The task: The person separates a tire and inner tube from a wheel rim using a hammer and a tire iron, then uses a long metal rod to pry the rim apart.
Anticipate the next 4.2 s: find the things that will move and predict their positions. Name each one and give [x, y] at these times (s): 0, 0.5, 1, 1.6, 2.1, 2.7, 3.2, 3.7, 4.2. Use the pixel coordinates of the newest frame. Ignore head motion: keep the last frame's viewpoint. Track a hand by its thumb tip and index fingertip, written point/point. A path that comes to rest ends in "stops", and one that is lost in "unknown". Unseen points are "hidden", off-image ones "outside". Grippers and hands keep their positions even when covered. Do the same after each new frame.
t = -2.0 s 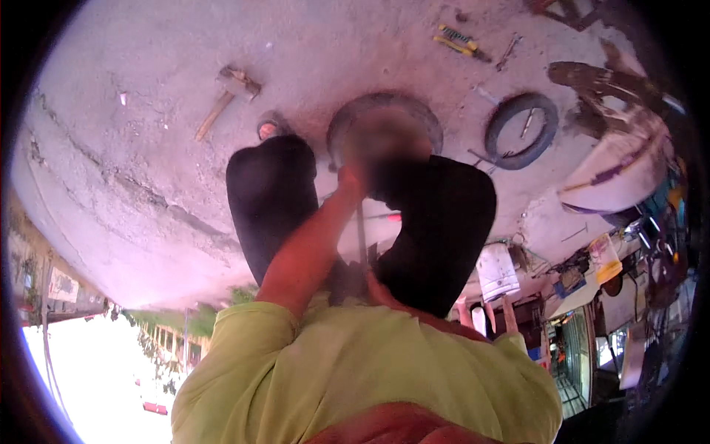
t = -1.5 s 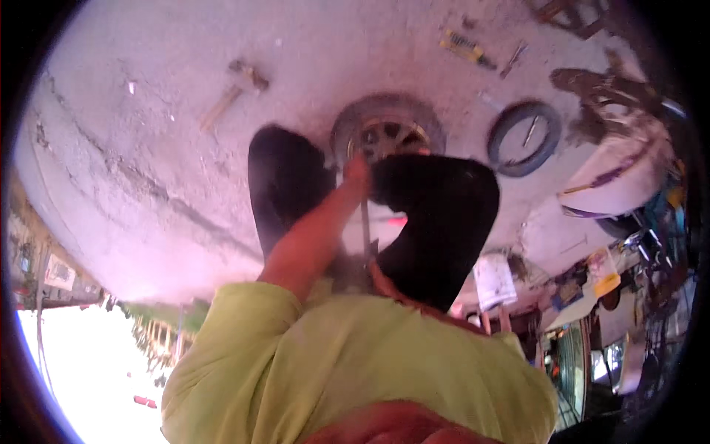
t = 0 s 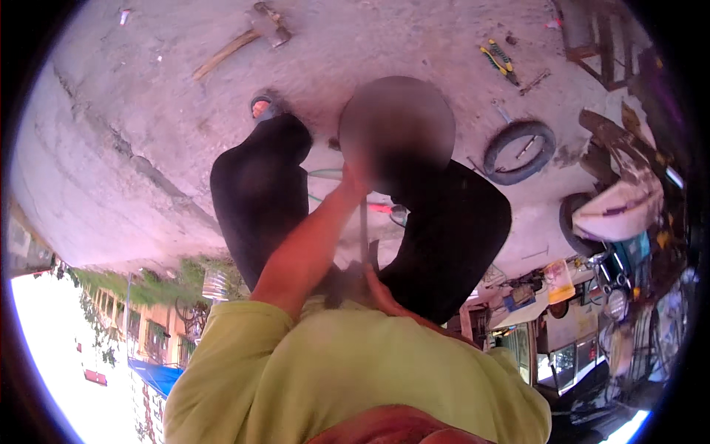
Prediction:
long metal tire iron: [364, 228] [371, 224] [365, 231] [377, 252] [363, 240] [350, 263] [369, 271] [335, 263] [313, 229]
left hand: [378, 149]/[386, 154] [371, 152]/[381, 156] [361, 151]/[368, 153] [372, 149]/[376, 159] [370, 151]/[368, 162] [373, 191]/[362, 194] [280, 157]/[275, 155] [299, 170]/[297, 154] [396, 128]/[404, 118]
right hand: [362, 264]/[353, 270] [367, 251]/[363, 265] [372, 268]/[362, 291] [379, 301]/[367, 290] [367, 293]/[353, 282] [336, 287]/[330, 271] [356, 294]/[350, 286] [308, 301]/[309, 284] [268, 287]/[278, 265]

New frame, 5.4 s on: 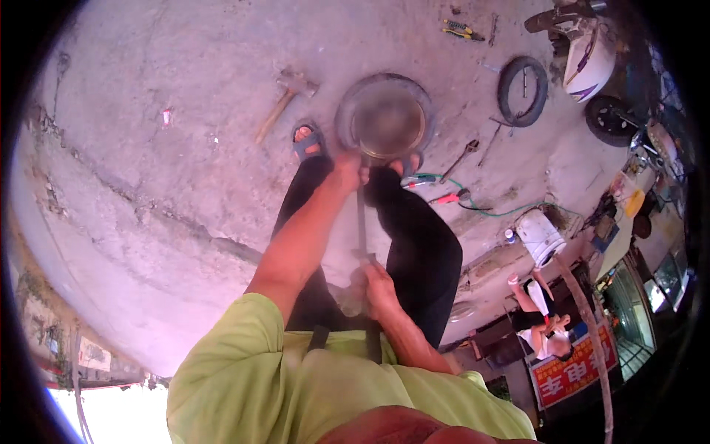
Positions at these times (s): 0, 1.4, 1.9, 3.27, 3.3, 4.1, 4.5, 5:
long metal tire iron: [362, 216] [385, 175] [393, 165] [399, 169] [398, 168] [390, 176] [395, 185] [380, 132]
left hand: [355, 144]/[362, 154] [365, 117]/[375, 127] [368, 112]/[381, 124] [372, 117]/[387, 126] [371, 115]/[386, 125] [369, 114]/[379, 125] [363, 110]/[372, 115] [312, 110]/[298, 109]
right hand: [364, 258]/[356, 254] [395, 195]/[379, 219] [410, 185]/[393, 213] [413, 192]/[408, 215] [412, 190]/[407, 213] [398, 188]/[394, 209] [408, 198]/[395, 167] [399, 194]/[379, 178]

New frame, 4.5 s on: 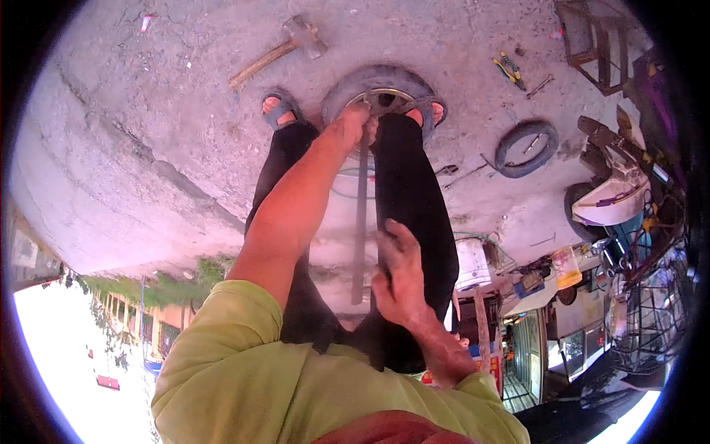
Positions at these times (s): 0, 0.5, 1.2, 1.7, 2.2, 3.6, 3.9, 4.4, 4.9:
wooden-handled sledgehammer: [292, 46] [292, 46] [283, 76] [261, 313] outside outside [288, 292] [239, 388] outside
long metal tire iron: [362, 200] [380, 182] [401, 211] [348, 188] [348, 194] [361, 187] [357, 187] [337, 191] [359, 179]
left hand: [367, 104]/[373, 116] [310, 76]/[296, 67] [275, 115]/[267, 115] [278, 304]/[264, 302] [297, 434]/[278, 420] outside [257, 319]/[245, 305] [260, 357]/[254, 353] outside
right hand: [376, 267]/[378, 234] [369, 268]/[358, 248] [364, 230]/[360, 223] [326, 203]/[318, 191] [324, 201]/[312, 191] [338, 194]/[332, 187] [309, 218]/[305, 208] [309, 204]/[301, 193] [328, 183]/[321, 172]

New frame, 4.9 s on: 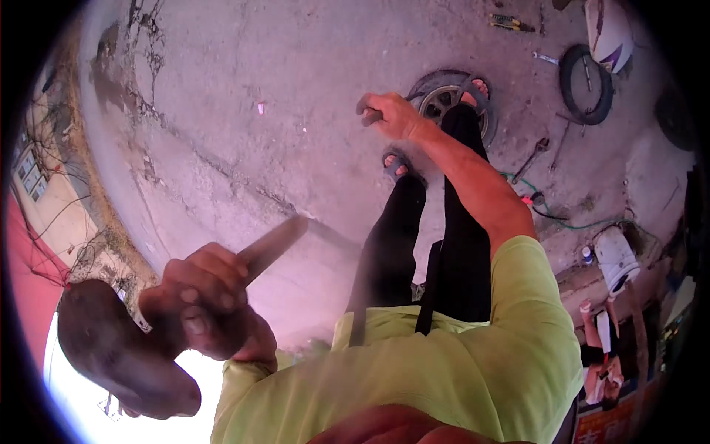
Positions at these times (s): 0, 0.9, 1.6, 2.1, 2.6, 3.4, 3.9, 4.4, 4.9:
wooden-handled sledgehammer: [150, 339] [325, 231] [302, 221] [329, 223] [332, 177] [270, 166] [328, 170] [236, 263] [299, 199]
long metal tire iron: [389, 109] [390, 127] [398, 133] [398, 127] [393, 109] [392, 107] [387, 112] [386, 120] [408, 129]
left hand: [217, 292]/[206, 267] [341, 246]/[337, 250] [325, 243]/[322, 241] [347, 244]/[345, 246] [349, 197]/[342, 200] [301, 203]/[294, 203] [334, 179]/[330, 174] [305, 237]/[303, 223] [329, 220]/[325, 223]
right hand: [372, 117]/[362, 110] [373, 148]/[366, 142] [386, 146]/[379, 140] [386, 142]/[379, 137] [375, 116]/[368, 109] [379, 125]/[370, 120] [370, 117]/[363, 110] [375, 126]/[364, 120] [388, 146]/[384, 140]

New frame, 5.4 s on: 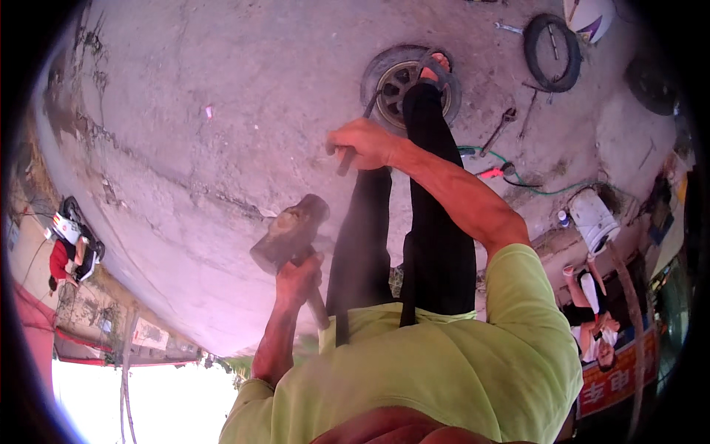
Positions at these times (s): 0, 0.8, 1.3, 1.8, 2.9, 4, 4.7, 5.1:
wooden-handled sledgehammer: [292, 238] [284, 229] [281, 228] [284, 228] [152, 375] [216, 243] [310, 248] [286, 246]
long metal tire iron: [359, 130] [350, 129] [353, 130] [361, 130] [347, 109] [354, 111] [356, 140] [352, 144]
left hand: [317, 254]/[314, 257] [310, 247]/[309, 250] [308, 246]/[308, 250] [311, 247]/[311, 252] [257, 269]/[252, 236] [268, 257]/[266, 254] [329, 266]/[329, 273] [314, 262]/[312, 267]
right hand: [341, 156]/[334, 151] [336, 153]/[333, 147] [340, 152]/[338, 144] [347, 152]/[344, 145] [330, 124]/[323, 118] [333, 128]/[329, 123] [339, 165]/[335, 160] [338, 166]/[333, 162]

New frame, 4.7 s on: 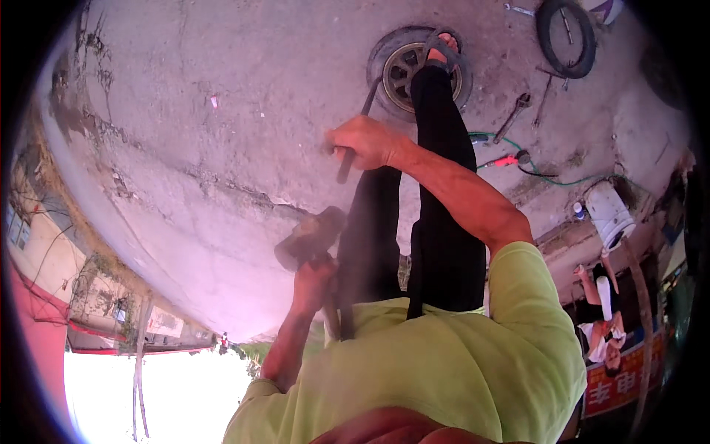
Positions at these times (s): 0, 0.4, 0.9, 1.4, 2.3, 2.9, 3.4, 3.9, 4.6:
wooden-handled sledgehammer: [313, 242] [284, 242] [255, 219] [245, 220] [145, 299] [188, 248] [176, 248] [209, 200] [281, 222]
long metal tire iron: [358, 128] [354, 132] [342, 113] [336, 131] [343, 113] [347, 114] [330, 115] [341, 103] [361, 117]
left hand: [332, 261]/[333, 268] [313, 258]/[312, 263] [284, 243]/[279, 242] [272, 226]/[269, 217] [204, 288]/[200, 278] [235, 258]/[233, 247] [220, 252]/[221, 258] [246, 220]/[245, 224] [299, 238]/[292, 245]
right hand: [340, 155]/[336, 150] [339, 156]/[334, 152] [328, 132]/[318, 127] [321, 153]/[310, 148] [327, 136]/[317, 129] [330, 131]/[319, 125] [321, 131]/[311, 125] [321, 122]/[313, 113] [353, 124]/[347, 119]

